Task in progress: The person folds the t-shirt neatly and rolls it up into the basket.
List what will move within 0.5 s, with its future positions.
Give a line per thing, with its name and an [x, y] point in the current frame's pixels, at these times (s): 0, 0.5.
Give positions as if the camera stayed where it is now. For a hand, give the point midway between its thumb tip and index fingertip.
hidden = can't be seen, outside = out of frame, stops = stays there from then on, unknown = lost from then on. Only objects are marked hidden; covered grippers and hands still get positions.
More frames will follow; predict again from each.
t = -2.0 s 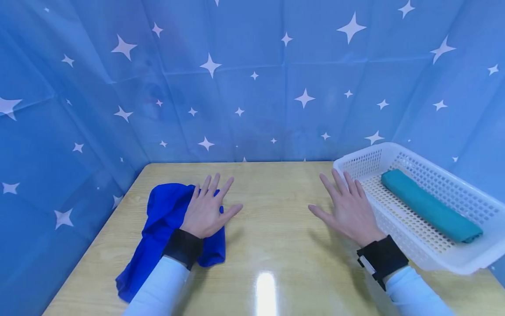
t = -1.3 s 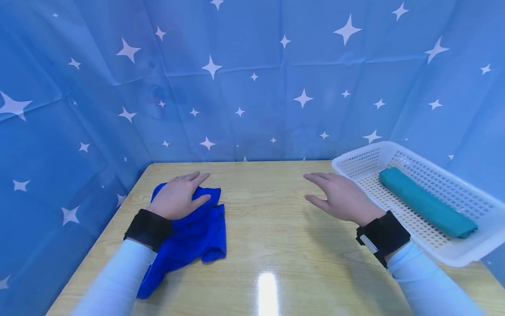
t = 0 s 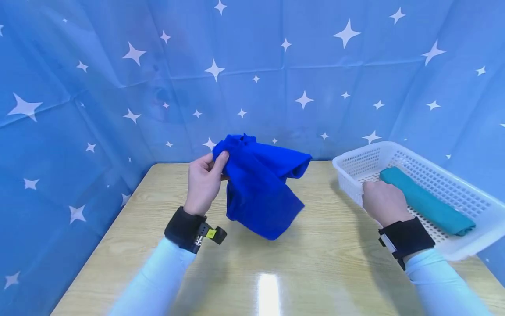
blue t-shirt: [259, 183] [269, 196]
left hand: [230, 157] [252, 162]
right hand: [364, 196] [313, 171]

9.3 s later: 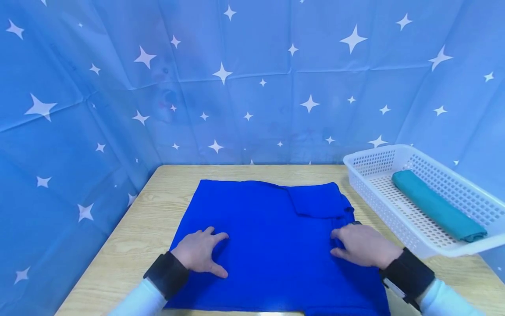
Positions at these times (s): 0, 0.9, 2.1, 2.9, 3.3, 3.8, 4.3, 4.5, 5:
blue t-shirt: [273, 242] [274, 238] [274, 225] [276, 235] [278, 223] [277, 220] [275, 219] [274, 218] [274, 210]
left hand: [229, 249] [234, 220] unknown

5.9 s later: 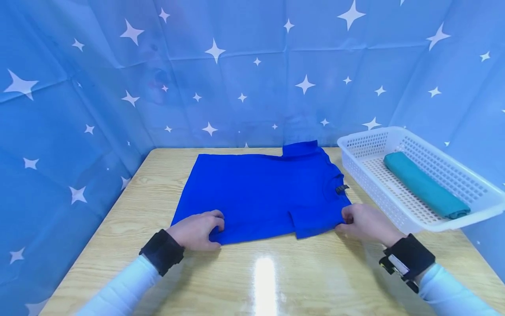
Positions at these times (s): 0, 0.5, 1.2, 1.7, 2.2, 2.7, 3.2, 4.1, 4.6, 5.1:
blue t-shirt: [267, 195] [268, 197] [271, 204] [271, 203] [272, 203] [273, 203] [271, 204] [271, 217] [271, 216] [271, 209]
left hand: [220, 240] [214, 246] [218, 225] [218, 223] [218, 223] [218, 222] [218, 201] [217, 194] [215, 190] [215, 183]
right hand: [340, 228] [360, 243] [327, 237] [311, 252] [316, 262] [303, 285] [308, 200] [310, 192] [307, 186] [305, 181]

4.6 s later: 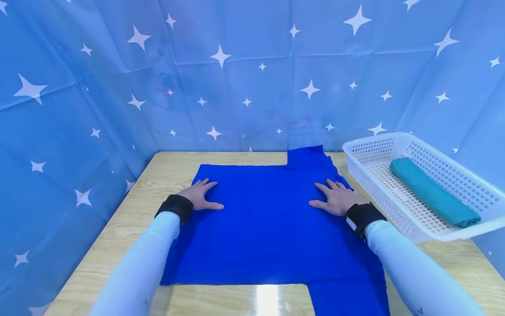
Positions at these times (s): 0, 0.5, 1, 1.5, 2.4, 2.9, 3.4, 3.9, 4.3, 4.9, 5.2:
blue t-shirt: [275, 221] [275, 214] [274, 208] [274, 209] [275, 209] [275, 209] [278, 223] [276, 206] stops
left hand: [219, 193] [219, 187] [221, 183] [216, 225] [198, 244] [183, 250] [178, 246] [190, 215] stops
right hand: [312, 191] [310, 186] [311, 182] [335, 234] [360, 258] [361, 257] [367, 251] [357, 215] [359, 214] [362, 218] [362, 218]

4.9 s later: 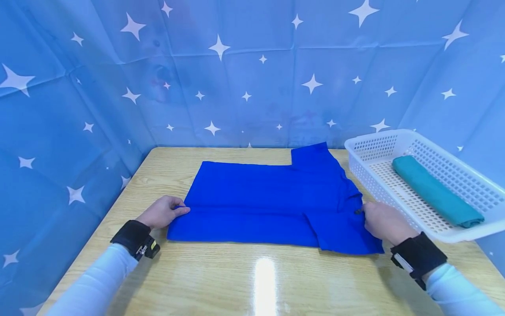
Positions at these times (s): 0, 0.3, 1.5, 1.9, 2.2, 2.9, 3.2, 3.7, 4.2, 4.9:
blue t-shirt: [275, 204] [275, 204] [275, 204] [275, 205] [274, 205] [275, 204] [275, 204] [275, 207] [275, 224] [276, 232]
left hand: [187, 212] [187, 211] [227, 225] [226, 227] [226, 228] [217, 215] [220, 209] [222, 210] [218, 228] [223, 206]
right hand: [363, 218] [364, 218] [336, 247] [337, 222] [329, 184] [317, 215] [315, 210] [314, 211] [316, 229] [316, 212]

